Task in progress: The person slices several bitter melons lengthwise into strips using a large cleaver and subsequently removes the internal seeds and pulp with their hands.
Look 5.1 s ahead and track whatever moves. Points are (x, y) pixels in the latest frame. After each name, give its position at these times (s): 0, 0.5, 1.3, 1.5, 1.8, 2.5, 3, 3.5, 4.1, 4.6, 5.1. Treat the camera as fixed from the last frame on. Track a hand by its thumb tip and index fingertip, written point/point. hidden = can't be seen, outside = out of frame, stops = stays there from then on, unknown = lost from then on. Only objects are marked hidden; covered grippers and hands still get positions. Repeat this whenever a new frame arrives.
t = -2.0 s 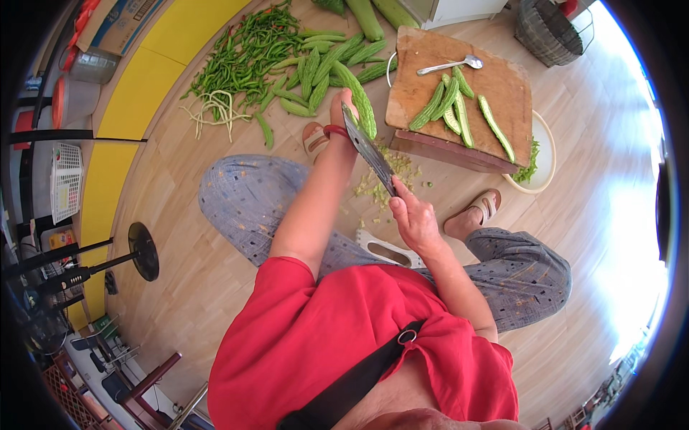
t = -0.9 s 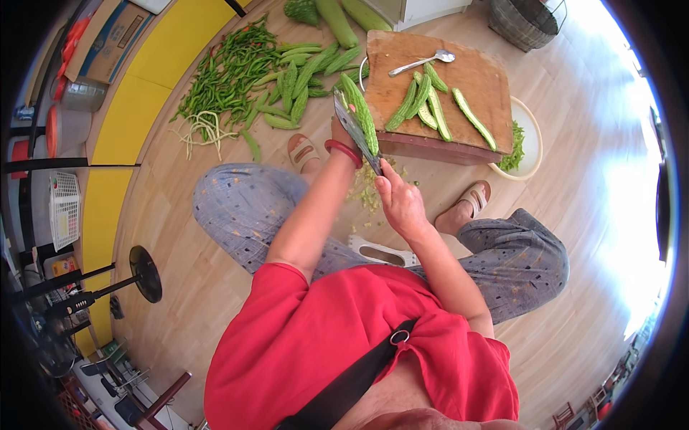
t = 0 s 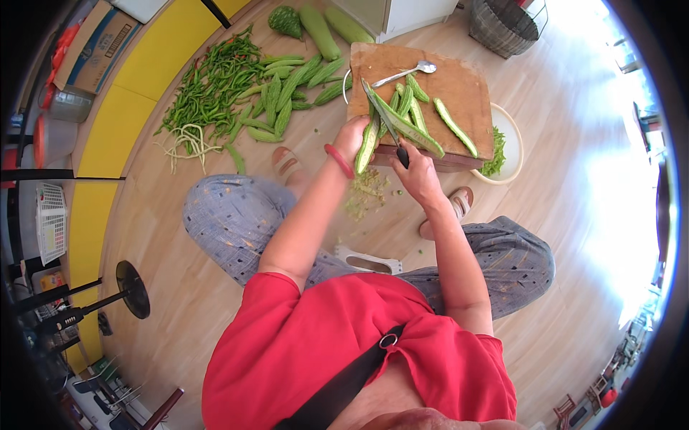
black-handled cleaver: (385, 120) (394, 100) (399, 98) (419, 92) (451, 94) (354, 170) (332, 155) (303, 147) (335, 156) (323, 172) (319, 182)
long green bitter melon: (367, 144) (369, 123) (375, 125) (388, 115) (391, 78) (394, 87) stops
short pale green bitter melon: (263, 135) (263, 135) (263, 135) (263, 135) (263, 135) (257, 136) (261, 139) (277, 127) (307, 185) (300, 140) (304, 139)
long tapered bitter melon half: (413, 132) (427, 111) stops
left hand: (366, 117)/(379, 125) (368, 104)/(383, 109) (376, 110)/(389, 117) (388, 100)/(401, 110) (395, 78)/(389, 71) (269, 137)/(256, 147) (258, 140)/(264, 137) (282, 139)/(274, 136) (307, 165)/(313, 171) (283, 126)/(301, 131) (286, 122)/(297, 125)
right hand: (394, 159)/(403, 141) (402, 132)/(407, 123) (402, 126)/(403, 130) (415, 112)/(415, 117) (443, 117)/(445, 124) (375, 211)/(371, 184) (355, 194)/(357, 174) (335, 180)/(333, 157) (346, 184)/(349, 183) (350, 217)/(350, 192) (350, 227)/(350, 196)

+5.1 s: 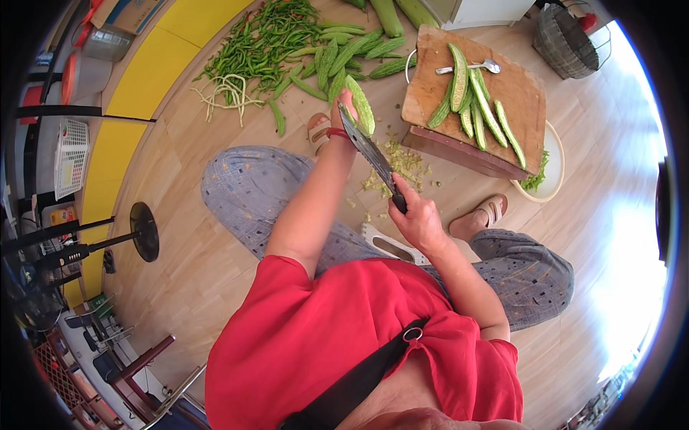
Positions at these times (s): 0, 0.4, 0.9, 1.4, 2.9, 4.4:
black-handled cleaver: (369, 153) (373, 147) (384, 132) (410, 115) (502, 83) (531, 103)
metal spoon: (473, 67) (473, 67) (473, 67) (473, 67) (473, 67) (514, 62)
short pale green bitter melon: (361, 105) (367, 110) (382, 110) (413, 123) (421, 118) (424, 108)
left hand: (343, 86)/(354, 91) (352, 93)/(359, 99) (366, 95)/(376, 98) (395, 103)/(405, 109) (421, 102)/(424, 104) (416, 94)/(431, 101)
right hand: (392, 206)/(398, 174) (389, 200)/(397, 171) (394, 189)/(405, 158) (409, 171)/(417, 148) (497, 118)/(509, 112) (516, 82)/(516, 85)

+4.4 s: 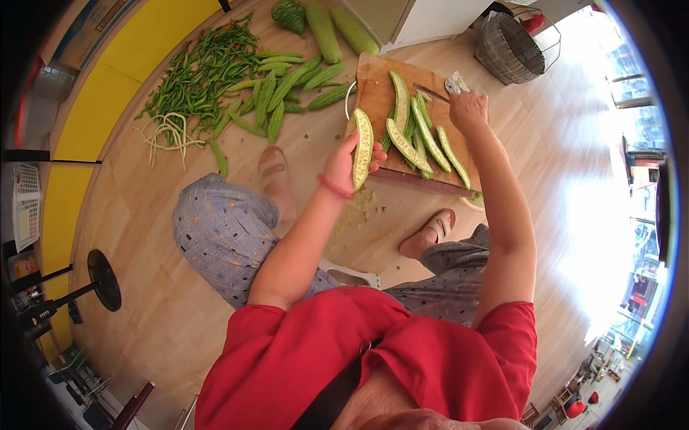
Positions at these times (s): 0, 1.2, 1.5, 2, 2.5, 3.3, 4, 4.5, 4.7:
metal spoon: (454, 86) (430, 197) (428, 199) (417, 216) (422, 214) (424, 209) (417, 219) (411, 220) (425, 213)
short pale green bitter melon: (363, 148) (368, 205) (367, 207) (362, 212) (361, 209) (362, 206) (363, 210) (360, 205) (362, 203)
left hand: (354, 131)/(370, 136) (375, 183)/(383, 188) (375, 185)/(383, 191) (368, 186)/(373, 203) (369, 185)/(373, 207) (369, 179)/(374, 200) (372, 186)/(374, 207) (367, 178)/(374, 198) (367, 175)/(374, 195)
right hand: (456, 103)/(456, 105) (410, 191)/(410, 189) (405, 195)/(406, 193) (394, 208)/(396, 206) (397, 208)/(398, 206) (399, 205)/(400, 201) (384, 213)/(389, 213) (377, 215)/(383, 213) (397, 207)/(398, 206)

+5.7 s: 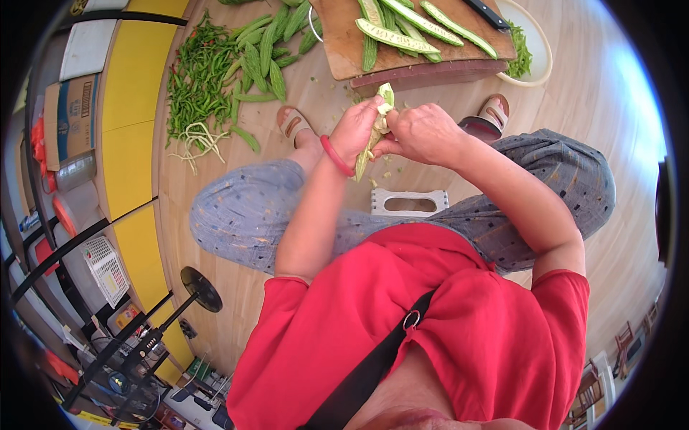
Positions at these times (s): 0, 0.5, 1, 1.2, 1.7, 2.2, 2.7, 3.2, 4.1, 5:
metal spoon: (436, 128) (431, 127) (428, 106) (431, 108) (425, 123) (422, 114) (418, 129) (417, 128) (442, 132) (483, 141)
short pale green bitter melon: (375, 130) (375, 129) (354, 114) (362, 117) (367, 125) (355, 106) (353, 103) (353, 103) (342, 86) outside
slender bitter melon half: (460, 30) (460, 30) (460, 30) (460, 30) (460, 30) (460, 30) (460, 30) (460, 30) (460, 30) (482, 33)
left hand: (374, 94)/(391, 111) (372, 96)/(387, 113) (346, 88)/(368, 93) (356, 92)/(376, 98) (368, 99)/(382, 113) (350, 78)/(375, 89) (343, 73)/(371, 84) (342, 74)/(369, 80) (340, 75)/(343, 70) (440, 19)/(441, 8)
right hand: (379, 153)/(405, 128) (376, 147)/(402, 130) (395, 112)/(402, 104) (391, 114)/(396, 109) (388, 138)/(391, 132) (394, 118)/(395, 114) (382, 135)/(385, 129) (358, 149)/(373, 105) (403, 136)/(402, 132) (459, 139)/(457, 134)

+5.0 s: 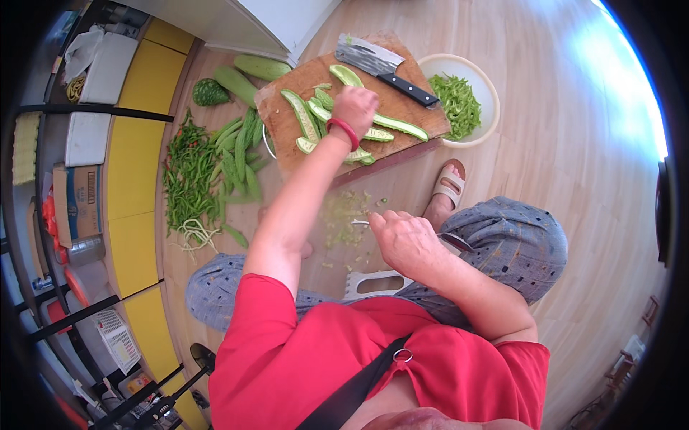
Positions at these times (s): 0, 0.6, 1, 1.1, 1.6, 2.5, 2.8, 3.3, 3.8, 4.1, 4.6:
metal spoon: (411, 231) (406, 221) (412, 192) (409, 193) (384, 225) (372, 240) (370, 248) (367, 243) (358, 281) (338, 239) (350, 235)
slender bitter melon half: (394, 125) (367, 119) (337, 219) (332, 226) (322, 234) (308, 229) (308, 224) (304, 224) (293, 215) (285, 220) (291, 208)
left hand: (372, 106)/(371, 94) (374, 110)/(362, 111) (343, 197)/(359, 175) (338, 202)/(354, 180) (320, 204)/(333, 187) (308, 201)/(328, 192) (307, 194)/(328, 186) (302, 193)/(325, 185) (291, 186)/(309, 176) (279, 187)/(299, 173) (298, 199)/(316, 184)
right hand: (386, 236)/(385, 230) (384, 219)/(384, 216) (387, 181)/(393, 179) (385, 183)/(389, 181) (355, 220)/(360, 217) (347, 238)/(351, 235) (345, 247)/(349, 243) (344, 240)/(345, 235) (339, 279)/(340, 275) (322, 252)/(338, 244) (327, 234)/(338, 229)

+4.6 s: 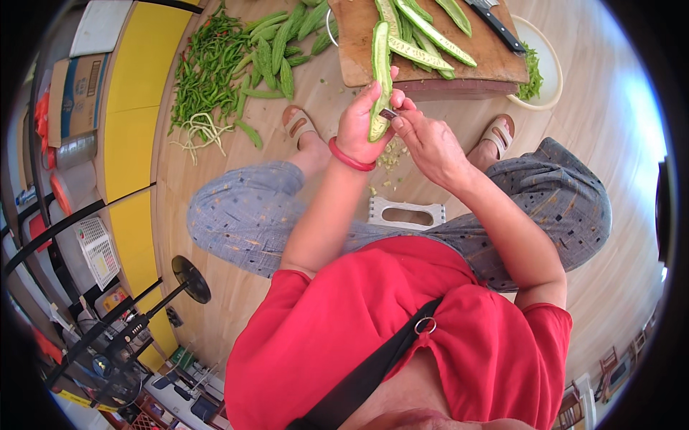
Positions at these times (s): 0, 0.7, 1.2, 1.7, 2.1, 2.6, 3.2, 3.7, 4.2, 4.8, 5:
metal spoon: (422, 139) (424, 150) (432, 134) (427, 148) (425, 153) (428, 145) (423, 166) (421, 154) stops
slender bitter melon half: (381, 82) (384, 91) (379, 83) (383, 91) (384, 97) (380, 84) (376, 89) (380, 91) (373, 83) stops
left hand: (374, 82)/(397, 74) (381, 93)/(402, 86) (375, 84)/(392, 78) (378, 91)/(399, 88) (379, 94)/(400, 93) (375, 85)/(392, 81) (369, 87)/(392, 86) (376, 90)/(396, 89) (368, 83)/(387, 80) stops
right hand: (397, 129)/(407, 129) (395, 140)/(408, 144) (400, 126)/(411, 123) (396, 141)/(407, 145) (392, 152)/(401, 153) (394, 136)/(405, 139) (390, 159)/(399, 159) (392, 144)/(401, 144) (396, 142)/(401, 143) (387, 142)/(398, 145) (386, 140)/(400, 144)

